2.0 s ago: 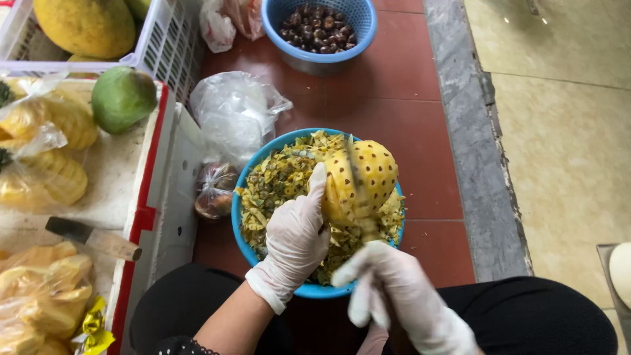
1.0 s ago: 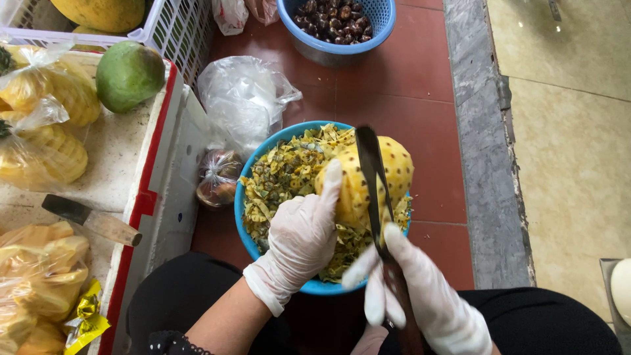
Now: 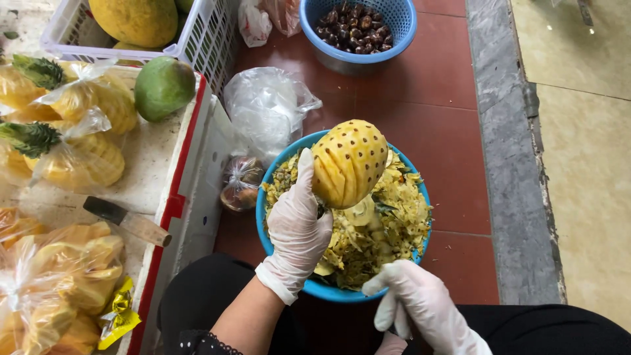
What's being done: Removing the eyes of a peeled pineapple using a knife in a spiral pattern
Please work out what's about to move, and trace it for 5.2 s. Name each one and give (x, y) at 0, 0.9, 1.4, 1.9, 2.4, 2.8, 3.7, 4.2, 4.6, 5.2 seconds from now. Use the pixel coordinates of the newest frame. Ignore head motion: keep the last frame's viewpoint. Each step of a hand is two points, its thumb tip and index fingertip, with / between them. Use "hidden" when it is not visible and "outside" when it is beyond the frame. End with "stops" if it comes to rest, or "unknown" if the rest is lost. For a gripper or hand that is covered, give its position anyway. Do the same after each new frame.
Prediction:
peeled pineapple: (347, 165) (356, 158) (363, 159) (353, 158) (334, 153) (332, 148) (358, 145) (366, 143) (391, 173) (403, 214)
long black-bladed knife: (376, 239) (370, 240) (365, 221) (373, 236) (426, 225) (436, 225) (424, 237) (479, 270) (457, 212) (449, 168)
left hand: (319, 211)/(305, 156) (318, 209)/(309, 157) (328, 207)/(319, 165) (316, 206)/(309, 158) (323, 200)/(297, 153) (327, 190)/(289, 153) (351, 188)/(321, 144) (360, 187)/(331, 143) (372, 221)/(345, 168) (385, 281)/(336, 163)
right hand: (386, 271)/(367, 292) (368, 260)/(365, 282) (362, 237)/(356, 262) (376, 264)/(362, 285) (437, 218)/(381, 241) (441, 235)/(442, 216) (435, 255)/(436, 230) (495, 293)/(491, 268) (450, 217)/(423, 203) (460, 196)/(403, 199)

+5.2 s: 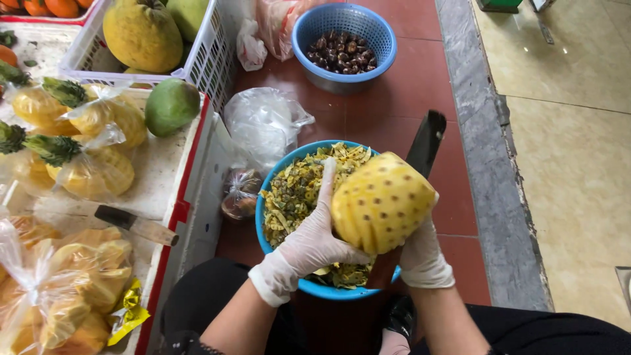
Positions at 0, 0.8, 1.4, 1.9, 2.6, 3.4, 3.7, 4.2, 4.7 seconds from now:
peeled pineapple: (383, 203) (339, 151) (339, 154) (339, 154) (340, 153) (351, 163) (353, 166) (363, 171) (357, 166)
long black-bladed knife: (420, 163) (380, 228) (363, 235) (361, 233) (350, 213) (376, 225) (376, 227) (374, 215) (375, 243)
left hand: (368, 260)/(323, 162) (328, 212)/(351, 204) (329, 208)/(338, 214) (331, 207)/(342, 212) (335, 211)/(344, 225) (338, 214)/(360, 206) (340, 216)/(357, 216) (347, 223)/(356, 232) (341, 227)/(348, 204)
right hand: (430, 186)/(384, 193) (387, 258)/(373, 238) (370, 258)/(370, 247) (368, 255)/(366, 257) (356, 237)/(365, 238) (391, 239)/(374, 306) (387, 238)/(342, 280) (383, 227)/(346, 277) (385, 269)/(384, 270)

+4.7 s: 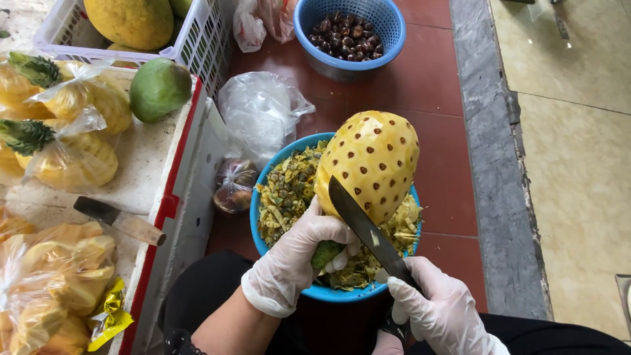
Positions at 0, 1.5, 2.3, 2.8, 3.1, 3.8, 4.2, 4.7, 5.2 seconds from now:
peeled pineapple: (368, 169) (380, 176) (386, 184) (376, 172) (371, 169) (382, 176) stops
long black-bladed knife: (382, 250) (403, 242) (401, 235) (398, 254) (395, 254) (393, 246) (390, 238) (416, 233) (410, 234)
left hand: (348, 237)/(355, 209) (354, 243)/(372, 206) (358, 248)/(372, 191) (354, 240)/(338, 157) (355, 237)/(325, 153) (360, 236)/(327, 149) (360, 230)/(316, 149) (351, 241)/(336, 154) (354, 235)/(336, 152)
right hand: (392, 280)/(389, 278) (422, 264)/(372, 302) (413, 247)/(374, 297) (409, 286)/(395, 283) (403, 281)/(392, 277) (401, 278)/(389, 274) (398, 273)/(384, 277) (433, 262)/(373, 295) (427, 259)/(374, 292)

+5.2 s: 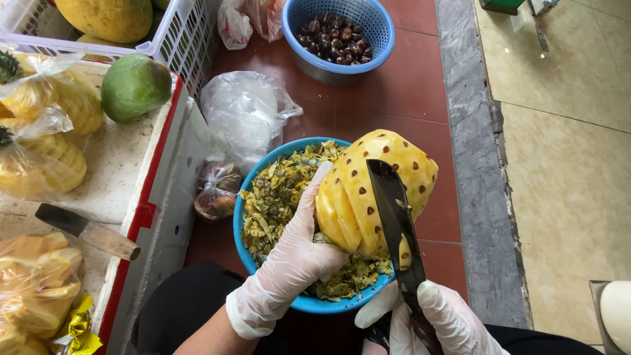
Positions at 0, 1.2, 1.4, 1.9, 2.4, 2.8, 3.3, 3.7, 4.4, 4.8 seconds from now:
peeled pineapple: (375, 192) (379, 197) (361, 183) (351, 178) (350, 192) (344, 190) (326, 190) (323, 196) (303, 178) (305, 173)
long black-bladed knife: (404, 252) (405, 238) (425, 245) (393, 250) (423, 237) (379, 254) (370, 258) (378, 250) (356, 288) (387, 268)
left hand: (347, 254)/(328, 164) (345, 253)/(322, 162) (341, 242)/(307, 157) (327, 240)/(295, 154) (323, 246)/(301, 164) (320, 247)/(293, 163) (303, 249)/(272, 163) (301, 256)/(269, 169) (302, 250)/(286, 202) (294, 235)/(300, 238)
right hand: (422, 280)/(366, 313) (421, 252)/(361, 298) (436, 279)/(389, 296) (407, 271)/(364, 301) (432, 253)/(391, 280) (395, 276)/(354, 305) (391, 277)/(343, 313) (390, 268)/(351, 304) (374, 313)/outside (398, 297)/(378, 280)

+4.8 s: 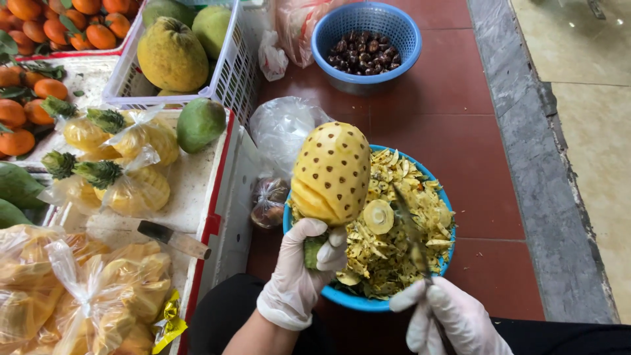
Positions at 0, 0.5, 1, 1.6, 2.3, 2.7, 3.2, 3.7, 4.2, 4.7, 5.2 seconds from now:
peeled pineapple: (330, 175) (348, 170) (357, 169) (366, 174) (369, 175) (362, 172) (379, 179) (387, 184) (393, 186) (387, 185) (386, 187)
long black-bladed knife: (419, 258) (379, 260) (380, 258) (384, 255) (380, 243) (394, 248) (415, 256) (408, 242) (445, 248) (415, 270) (411, 267)
left hand: (326, 228)/(331, 231) (334, 222)/(349, 236) (337, 223)/(358, 236) (348, 230)/(369, 246) (352, 233)/(370, 261) (354, 227)/(364, 258) (355, 229)/(368, 259) (361, 233)/(369, 271) (373, 243)/(381, 273) (371, 249)/(392, 232) (371, 254)/(386, 231)
right hand: (432, 285)/(412, 270) (387, 288)/(388, 276) (392, 285)/(390, 275) (390, 284)/(392, 275) (385, 268)/(388, 274) (422, 299)/(385, 298) (425, 275)/(383, 277) (425, 258)/(382, 290) (460, 284)/(414, 290) (429, 300)/(425, 292) (423, 297)/(425, 286)

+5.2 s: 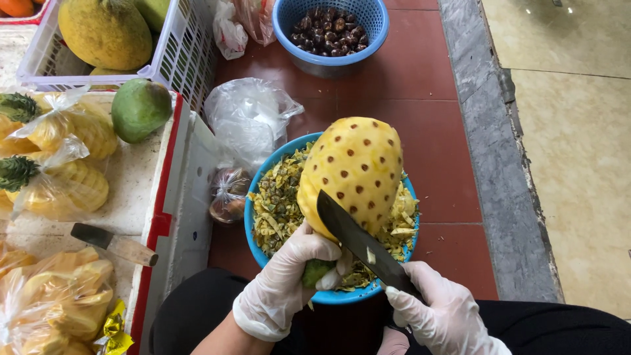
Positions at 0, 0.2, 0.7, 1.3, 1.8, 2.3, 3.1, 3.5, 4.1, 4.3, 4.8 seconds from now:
peeled pineapple: (351, 178) (360, 183) (356, 178) (362, 184) (363, 185) (368, 192) (353, 175) (358, 178) (372, 188) (372, 188) (354, 179)
long black-bladed knife: (378, 259) (375, 253) (386, 257) (396, 246) (396, 245) (396, 243) (389, 253) (389, 252) (386, 245) (386, 242) (417, 235)
left hand: (335, 253)/(351, 225) (341, 255)/(353, 235) (347, 257)/(347, 204) (333, 248)/(354, 229) (334, 252)/(357, 218) (338, 261)/(358, 231) (333, 248)/(330, 181) (336, 250)/(322, 171) (349, 253)/(327, 165) (352, 247)/(322, 167) (340, 240)/(317, 161)
right hand: (389, 291)/(391, 277) (389, 285)/(388, 277) (402, 287)/(373, 306) (414, 270)/(374, 316) (417, 270)/(370, 309) (410, 268)/(373, 291) (401, 282)/(392, 287) (397, 280)/(398, 278) (398, 277)/(394, 270) (396, 272)/(392, 272) (436, 264)/(381, 273)

